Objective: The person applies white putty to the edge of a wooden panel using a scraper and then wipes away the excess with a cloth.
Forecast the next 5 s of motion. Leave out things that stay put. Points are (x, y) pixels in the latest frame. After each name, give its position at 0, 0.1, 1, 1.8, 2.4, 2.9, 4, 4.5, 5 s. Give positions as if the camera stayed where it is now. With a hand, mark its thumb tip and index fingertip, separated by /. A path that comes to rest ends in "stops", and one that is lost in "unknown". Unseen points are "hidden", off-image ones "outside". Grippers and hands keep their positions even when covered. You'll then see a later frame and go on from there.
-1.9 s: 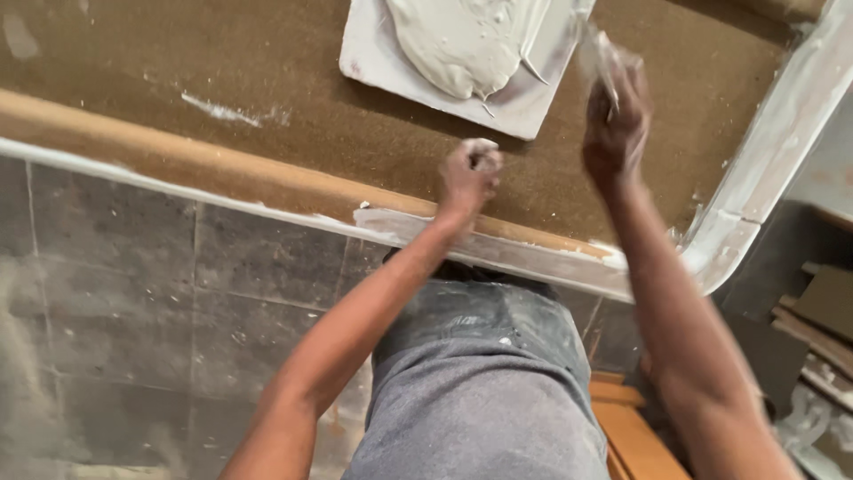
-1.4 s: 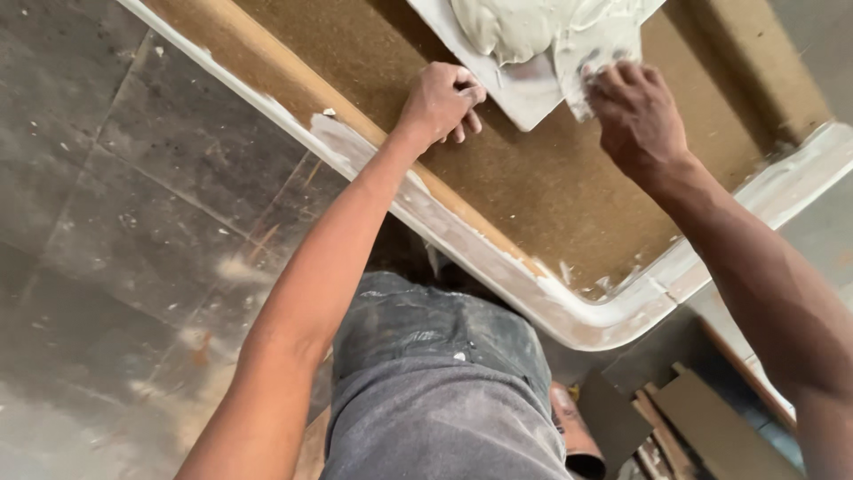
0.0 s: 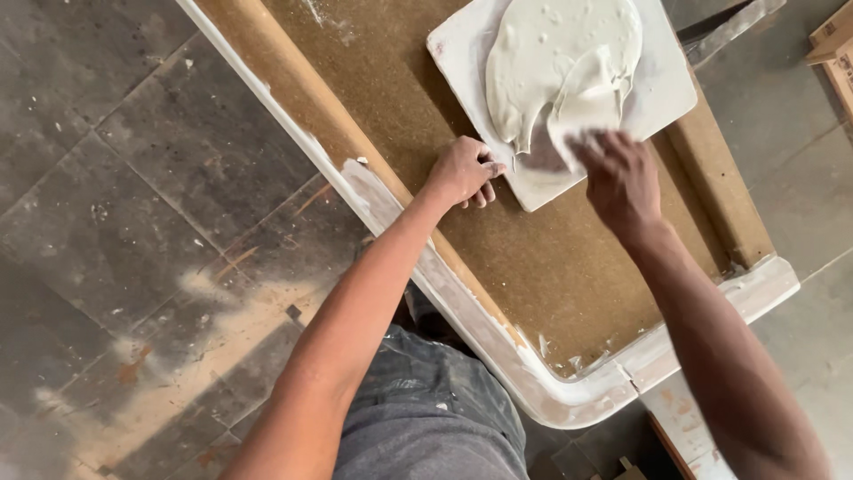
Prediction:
flat putty scraper blade: (584, 131) (587, 162) (572, 151) (619, 130) (592, 187) (599, 142) (590, 134) (545, 176) (568, 136)
left hand: (500, 165)/(496, 173) (502, 164)/(497, 174) (475, 183)/(470, 110) (481, 182)/(467, 103) (480, 180)/(467, 101) (480, 179)/(467, 100) (447, 90)/(461, 32) (440, 106)/(453, 47) (442, 108)/(454, 49)
right hand: (598, 152)/(570, 141) (605, 172)/(573, 164) (592, 154)/(568, 162) (644, 124)/(619, 121) (614, 203)/(581, 187) (621, 152)/(590, 156) (598, 153)/(591, 131) (555, 195)/(548, 167) (564, 145)/(567, 139)

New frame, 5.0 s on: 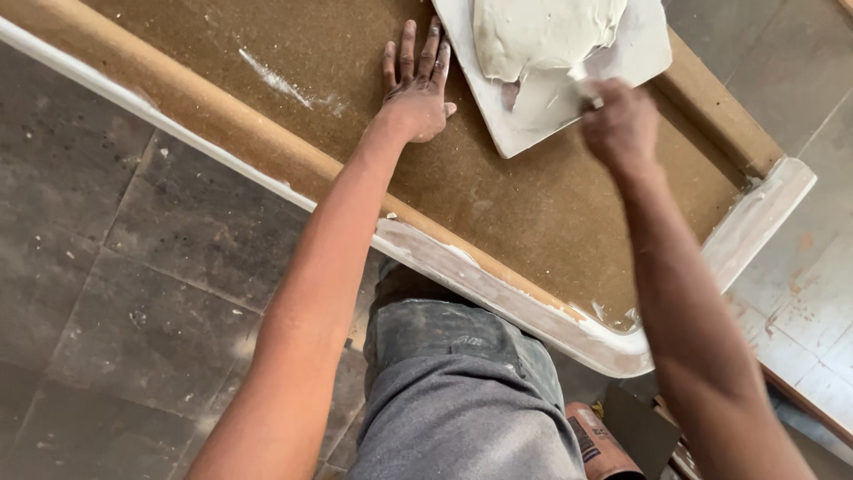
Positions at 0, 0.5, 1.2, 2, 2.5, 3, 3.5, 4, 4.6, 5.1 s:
flat putty scraper blade: (586, 91) (557, 114) (597, 136) (562, 310) (564, 310) (561, 337) (580, 311) (567, 314) (537, 307) (550, 268)
left hand: (449, 105)/(444, 41) (452, 106)/(443, 42) (454, 109)/(447, 42) (459, 105)/(444, 74) (467, 117)/(458, 86) (468, 119)/(461, 88) (470, 121)/(462, 91) (466, 118)/(456, 88) (471, 121)/(460, 94) (461, 120)/(451, 96)
right hand: (585, 102)/(586, 94) (573, 130)/(547, 111) (597, 144)/(589, 154) (568, 334)/(562, 309) (580, 323)/(564, 299) (579, 364)/(567, 332) (600, 329)/(581, 305) (585, 328)/(568, 321) (548, 329)/(536, 304) (560, 293)/(557, 267)

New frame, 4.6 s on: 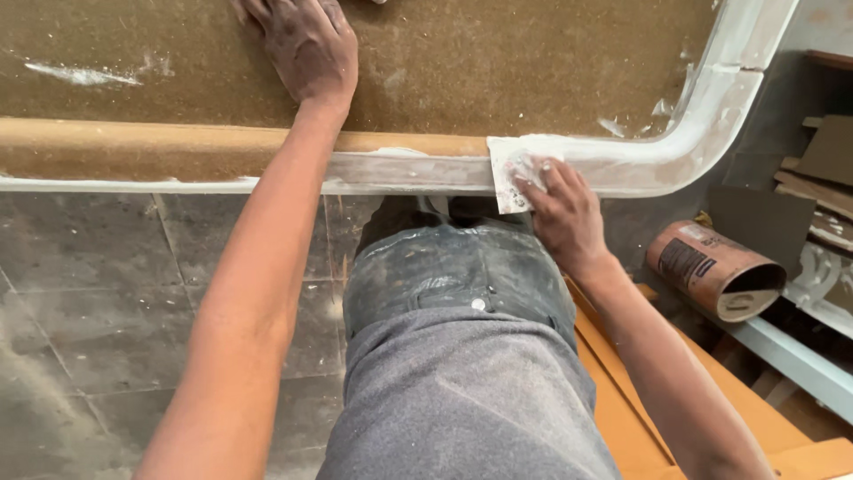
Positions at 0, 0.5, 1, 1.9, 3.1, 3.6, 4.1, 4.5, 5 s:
flat putty scraper blade: (517, 173) (491, 125) (408, 163) (465, 170) (533, 169) (485, 158) (496, 123) (494, 130) (447, 145)
left hand: outside outside outside outside (319, 14)/outside (325, 15)/outside (329, 14)/outside (321, 2)/outside (321, 3)/outside
right hand: (543, 193)/(512, 171) (518, 149)/(496, 120) (430, 182)/(409, 161) (474, 165)/(484, 158) (559, 177)/(524, 158) (498, 183)/(477, 142) (520, 132)/(494, 122) (522, 127)/(503, 129) (481, 172)/(448, 135)

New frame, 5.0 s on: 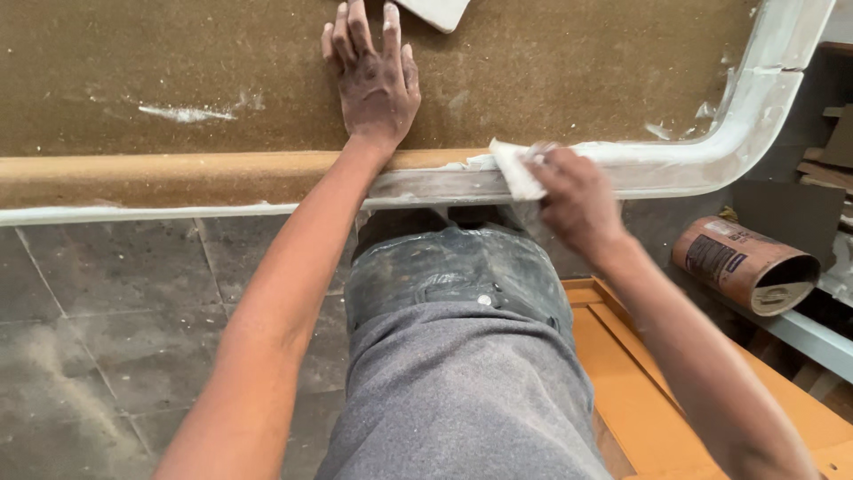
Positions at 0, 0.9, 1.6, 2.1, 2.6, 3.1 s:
flat putty scraper blade: (520, 169) (531, 144) (495, 128) (485, 190) (470, 156) (464, 116)
left hand: (404, 49)/(384, 7) (398, 41)/(379, 0) (373, 55)/(372, 18) (370, 56)/(365, 19) (365, 46)/(361, 8) (372, 47)/(368, 9)
right hand: (553, 192)/(522, 160) (554, 141)/(536, 136) (517, 124)/(511, 122) (517, 216)/(478, 187) (505, 169)/(475, 155) (480, 126)/(494, 122)

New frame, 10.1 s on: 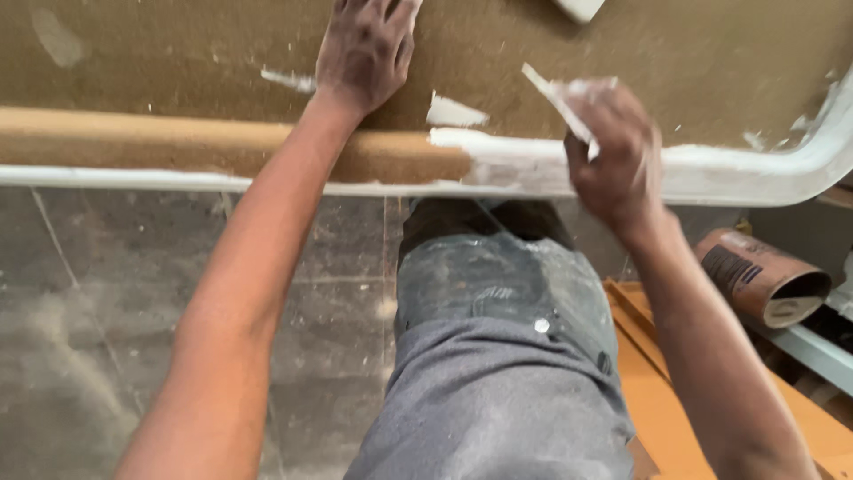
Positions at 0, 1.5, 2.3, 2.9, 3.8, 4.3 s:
flat putty scraper blade: (560, 107) outside outside outside outside outside
left hand: (403, 27)/outside outside outside outside stops
right hand: (583, 128)/(568, 103) outside outside outside outside outside

